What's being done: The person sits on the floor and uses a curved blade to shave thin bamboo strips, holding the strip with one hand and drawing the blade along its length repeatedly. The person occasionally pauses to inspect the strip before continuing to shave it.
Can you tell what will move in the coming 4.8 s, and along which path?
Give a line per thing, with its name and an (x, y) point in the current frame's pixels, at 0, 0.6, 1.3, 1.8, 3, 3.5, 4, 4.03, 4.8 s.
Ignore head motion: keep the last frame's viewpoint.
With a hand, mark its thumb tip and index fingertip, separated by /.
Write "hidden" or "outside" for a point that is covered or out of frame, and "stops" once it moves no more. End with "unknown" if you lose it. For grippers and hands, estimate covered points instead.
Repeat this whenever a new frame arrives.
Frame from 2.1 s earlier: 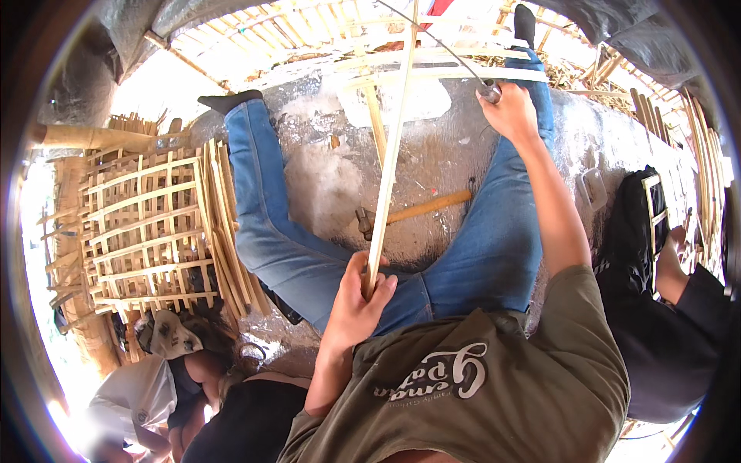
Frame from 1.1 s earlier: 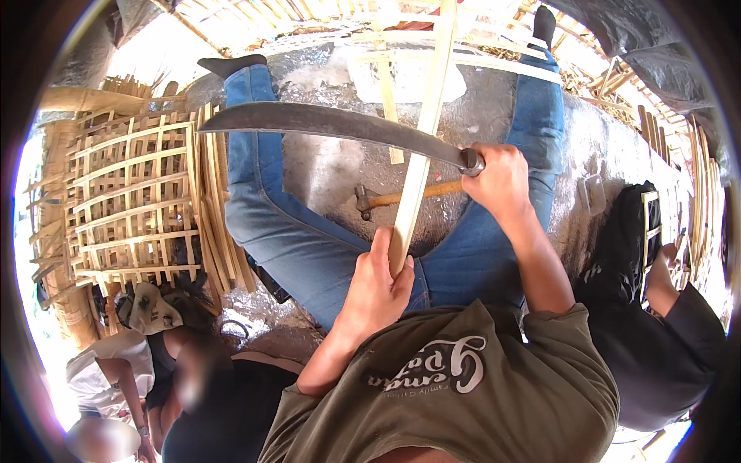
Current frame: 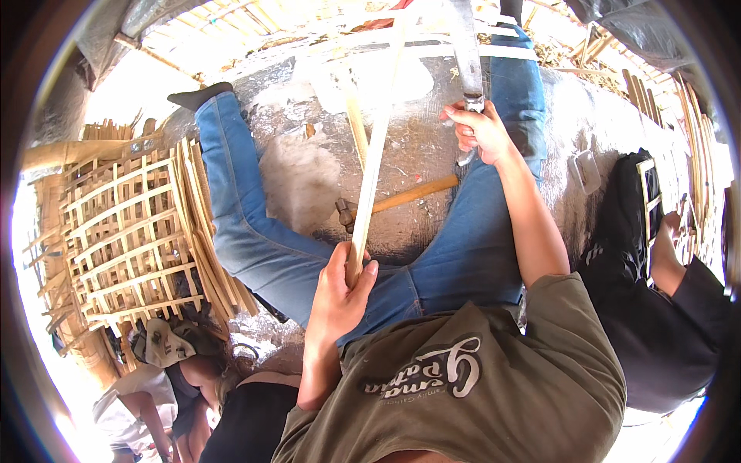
curved machete: (467, 49) (456, 54) (442, 57) (432, 60) (442, 59) (438, 61) (399, 76) (396, 75) (377, 69)
long pale bamboo strip: (377, 141) (374, 169) (326, 194) (229, 143) (354, 200) (295, 156) (234, 143) (236, 148) (318, 136)
left hand: (373, 264)/(364, 258) (321, 290)/(326, 270) (282, 300)/(287, 274) (253, 250)/(256, 236) (280, 320)/(280, 292) (254, 304)/(259, 277) (259, 255)/(253, 240) (262, 250)/(256, 236) (328, 233)/(310, 219)
right hand: (447, 108)/(445, 118) (452, 123)/(451, 123) (451, 133)/(446, 132) (442, 131)/(446, 133) (444, 127)/(447, 128) (442, 128)/(446, 130) (441, 124)/(451, 129) (441, 124)/(451, 129) (421, 135)/(442, 144)

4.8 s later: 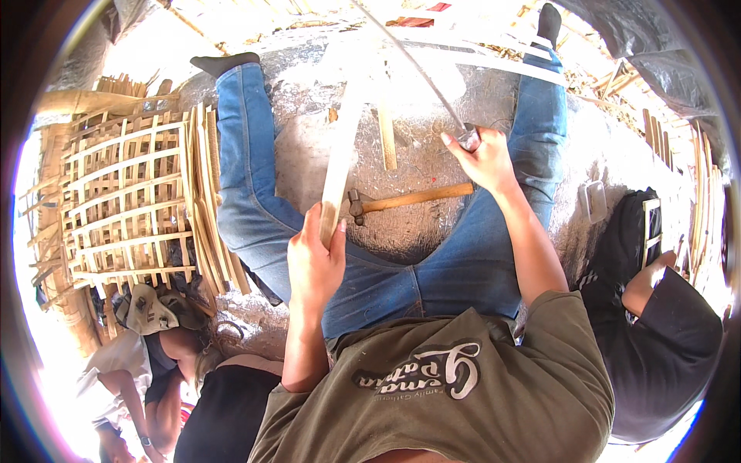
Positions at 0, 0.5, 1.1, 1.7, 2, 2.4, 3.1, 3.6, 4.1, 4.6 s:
curved machete: (415, 66) (323, 162) (339, 133) (336, 119) (338, 118) (462, 24) (363, 81) (406, 43) (424, 63) (322, 214)
long pale bamboo strip: (346, 122) (393, 125) (398, 126) (387, 145) (392, 143) (397, 132) (408, 126) (423, 125) (432, 134) (415, 123)
left hand: (341, 221)/(324, 205) (380, 218)/(361, 197) (382, 236)/(368, 213) (374, 232)/(360, 202) (379, 230)/(364, 199) (374, 246)/(361, 217) (380, 244)/(370, 212) (388, 253)/(376, 222) (396, 265)/(380, 233) (396, 250)/(396, 220)
right hand: (447, 139)/(465, 151) (421, 187)/(422, 178) (445, 152)/(449, 145) (464, 130)/(465, 120) (468, 121)/(471, 113) (524, 94)/(523, 91) (484, 114)/(483, 97) (505, 100)/(497, 88) (502, 116)/(494, 111) (451, 211)/(454, 203)

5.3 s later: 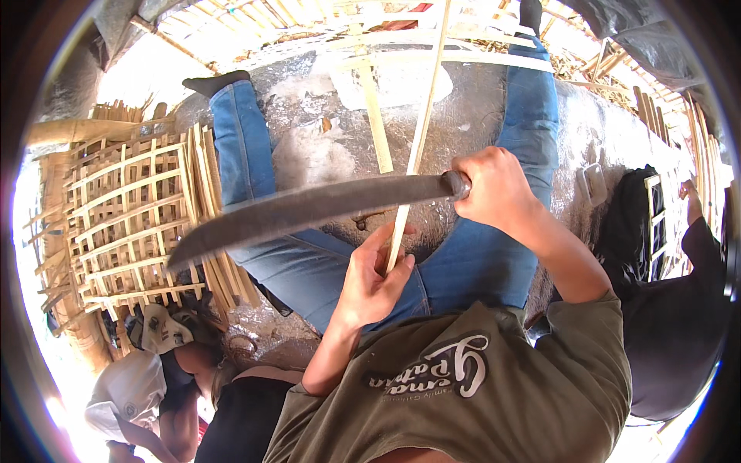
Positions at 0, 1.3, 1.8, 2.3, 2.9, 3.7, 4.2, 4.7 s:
curved machete: (330, 203) (359, 104) (374, 85) (454, 19) (449, 40) (491, 28) (464, 26) (495, 17)
long pale bamboo strip: (421, 127) (425, 142) (439, 143) (448, 150) (453, 160) (450, 157) (451, 157) (474, 166)
left hand: (407, 259)/(409, 228) (395, 280)/(398, 248) (401, 289)/(409, 262) (390, 303)/(398, 276) (380, 305)/(385, 276) (375, 301)/(373, 268) (376, 305)/(374, 270) (374, 308)/(378, 284)
right hand: (464, 182)/(457, 174) (489, 129)/(488, 119) (505, 139)/(502, 132) (528, 92)/(531, 88) (535, 99)/(538, 96) (534, 91)/(540, 92) (550, 91)/(549, 82) (556, 82)/(555, 80)

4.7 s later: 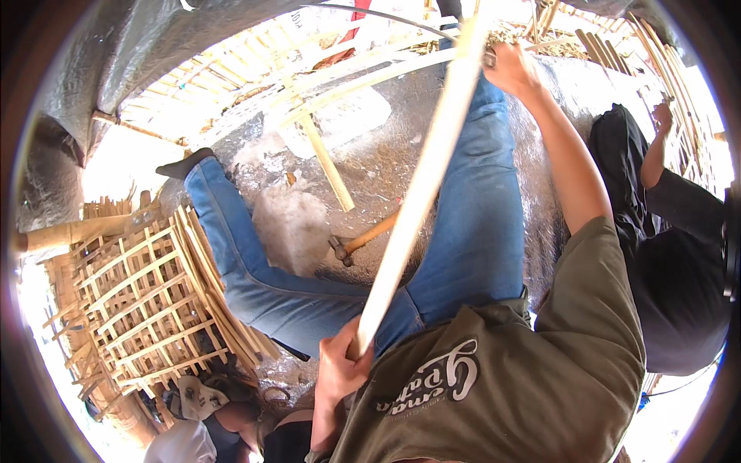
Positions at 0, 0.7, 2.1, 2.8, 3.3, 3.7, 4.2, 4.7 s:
curved machete: (411, 22) (484, 19) (431, 48) (364, 69) (349, 94) (346, 101) (426, 8) (325, 98)
long pale bamboo strip: (427, 179) (389, 164) (356, 162) (400, 152) (404, 159) (400, 163) (365, 146) (383, 162)
left hand: (371, 337)/(368, 314) (389, 321)/(384, 319) (372, 223)/(357, 231) (387, 246)/(379, 262) (396, 267)/(388, 282) (392, 270)/(385, 284) (375, 276)/(370, 285) (383, 280)/(379, 285)
right hand: (490, 63)/(490, 60) (492, 65)/(501, 66) (465, 102)/(482, 109) (462, 106)/(462, 101) (468, 102)/(466, 89) (463, 94)/(463, 84) (481, 54)/(488, 52) (457, 92)/(450, 77)

